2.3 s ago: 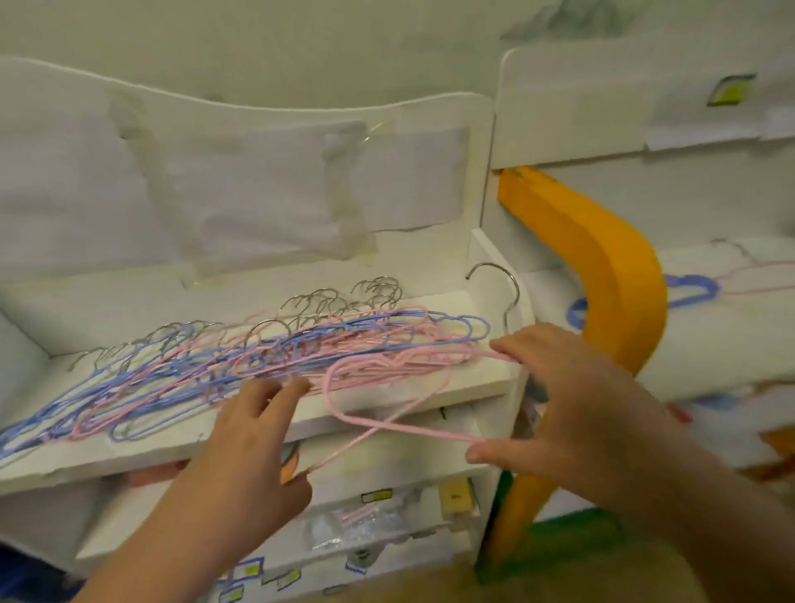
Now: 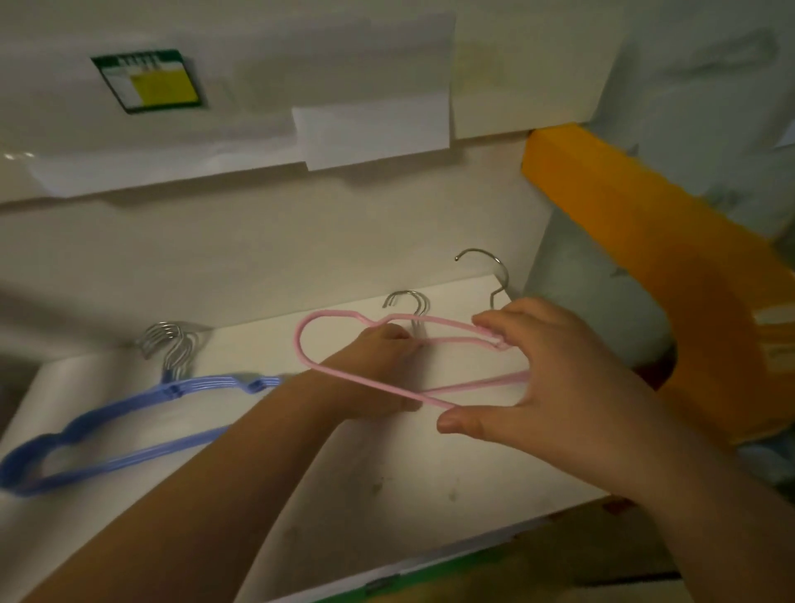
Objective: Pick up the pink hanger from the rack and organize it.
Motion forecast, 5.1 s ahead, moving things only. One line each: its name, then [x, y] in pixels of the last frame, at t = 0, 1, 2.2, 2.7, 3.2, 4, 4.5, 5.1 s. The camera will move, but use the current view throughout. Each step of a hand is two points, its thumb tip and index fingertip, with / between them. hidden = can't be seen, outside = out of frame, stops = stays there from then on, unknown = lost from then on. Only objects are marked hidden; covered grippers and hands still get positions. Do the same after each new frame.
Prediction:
pink hanger: [478, 369] [473, 354] [418, 367] stops
left hand: [420, 400]/[421, 345] [400, 393]/[395, 324] [241, 415]/[239, 364] [206, 464]/[219, 408] outside unknown
right hand: [436, 432]/[458, 319] [437, 414]/[454, 303] [391, 400]/[405, 323] [379, 450]/[382, 406] outside unknown

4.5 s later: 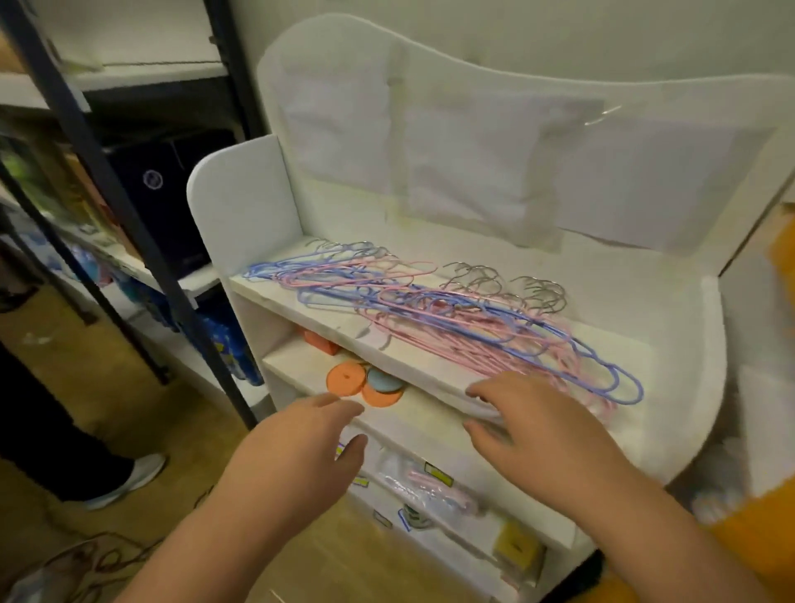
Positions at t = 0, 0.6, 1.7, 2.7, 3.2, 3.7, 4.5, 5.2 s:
blue hanger: hidden [312, 234] [310, 257] [311, 245] [391, 319] outside outside outside
pink hanger: hidden hidden [408, 277] [415, 272] [512, 438] hidden hidden outside
left hand: [372, 428]/[375, 391] [370, 286]/[380, 277] [321, 269]/[327, 253] [321, 264]/[340, 238] [381, 366]/[425, 313] outside outside outside
right hand: [464, 418]/[460, 385] [432, 322]/[452, 289] [382, 297]/[415, 259] [381, 294]/[426, 252] [430, 457]/[548, 383] unknown

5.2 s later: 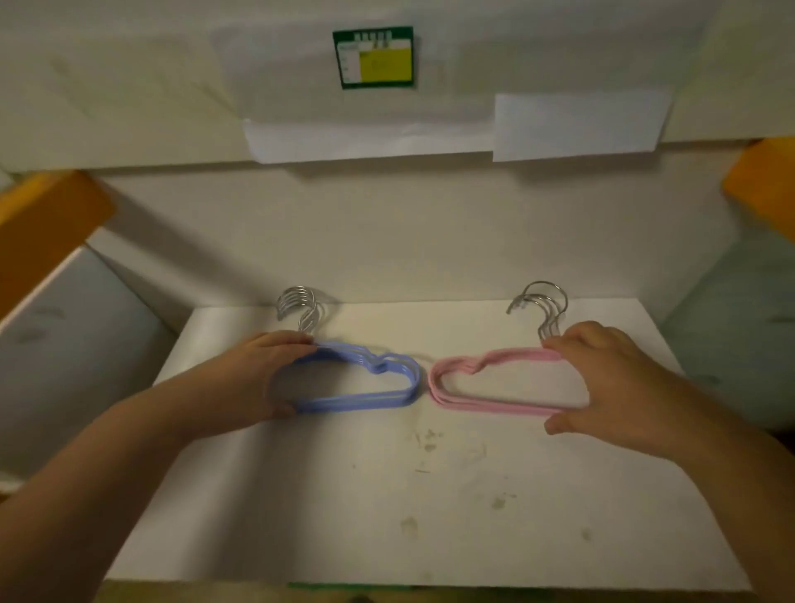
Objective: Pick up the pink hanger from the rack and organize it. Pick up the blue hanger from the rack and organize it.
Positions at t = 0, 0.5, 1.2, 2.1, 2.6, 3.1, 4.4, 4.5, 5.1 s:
left hand: [302, 414]/[314, 352] [293, 419]/[308, 353] [306, 420]/[314, 355] outside outside outside outside outside outside
right hand: [539, 430]/[538, 339] [542, 429]/[536, 338] [526, 409]/[525, 329] outside outside outside outside outside outside

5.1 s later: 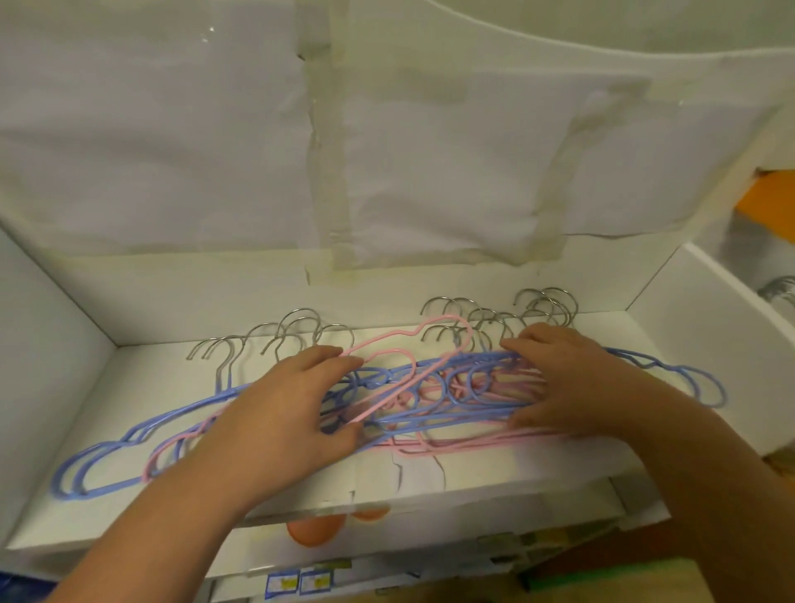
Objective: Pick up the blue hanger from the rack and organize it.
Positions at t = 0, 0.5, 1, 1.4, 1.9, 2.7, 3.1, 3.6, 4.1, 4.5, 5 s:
pink hanger: [323, 395] [369, 396] [363, 409] [358, 423] [371, 436] [367, 444] [342, 439] [337, 429] [351, 416] [456, 428] outside
blue hanger: [547, 383] [562, 389] [512, 379] [521, 377] [547, 373] [553, 383] [535, 385] [568, 379] [664, 397] outside hidden
left hand: [375, 431]/[368, 358] [408, 421]/[411, 349] [421, 427]/[401, 356] [415, 438]/[390, 361] [443, 446]/[407, 367] [436, 456]/[404, 390] [395, 461]/[379, 405] [386, 450]/[371, 393] [396, 448]/[387, 380] [502, 485]/[508, 391] outside
right hand: [502, 419]/[494, 338] [506, 420]/[498, 346] [459, 421]/[446, 355] [493, 413]/[485, 363] [523, 409]/[504, 360] [522, 428]/[495, 364] [516, 429]/[492, 352] [553, 417]/[530, 345] [644, 447]/[620, 364] outside unknown

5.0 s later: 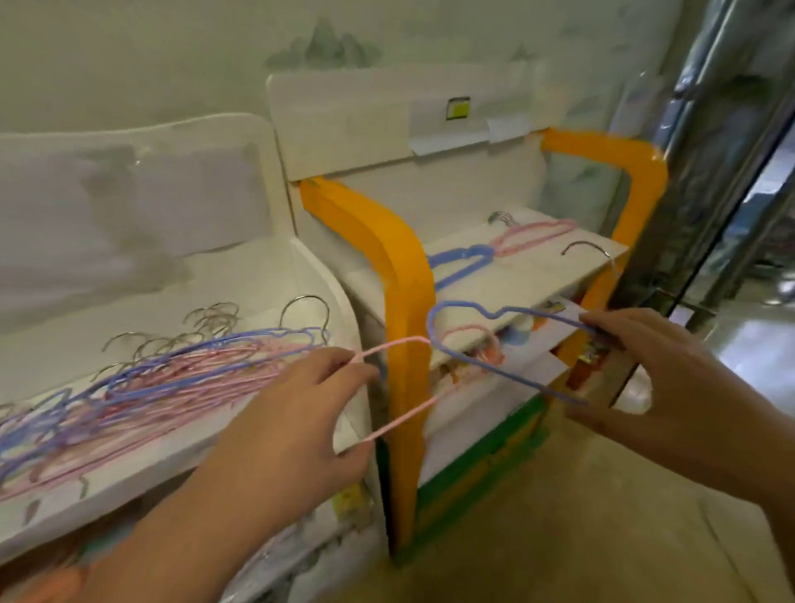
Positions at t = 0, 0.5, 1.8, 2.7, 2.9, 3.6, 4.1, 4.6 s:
pink hanger: [342, 408] [564, 352] [527, 227] [524, 233] stops
blue hanger: [596, 367] [765, 342] [570, 189] [563, 190] [539, 198] [440, 263] stops
left hand: [372, 448]/[381, 371] [597, 377]/[598, 323] [548, 231]/[535, 216] [547, 225]/[530, 209] [505, 232]/[497, 221] [435, 275]/[416, 267] [438, 268]/[425, 263] [496, 249]/[472, 234]
right hand: [566, 418]/[570, 313] [759, 369]/[743, 296] [584, 196]/[564, 170] [577, 195]/[554, 174] [555, 202]/[528, 183] [452, 268]/[429, 252] [460, 257]/[441, 238] [542, 225]/[525, 210]

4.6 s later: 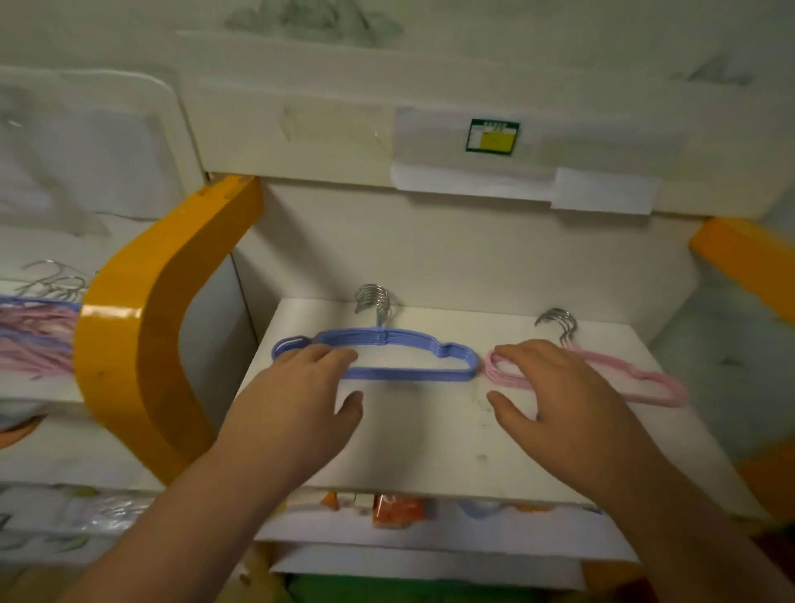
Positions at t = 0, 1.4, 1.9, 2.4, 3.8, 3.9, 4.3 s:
left hand: [364, 387]/[361, 342] outside outside outside outside outside outside
right hand: [494, 391]/[493, 346] outside outside outside outside outside outside

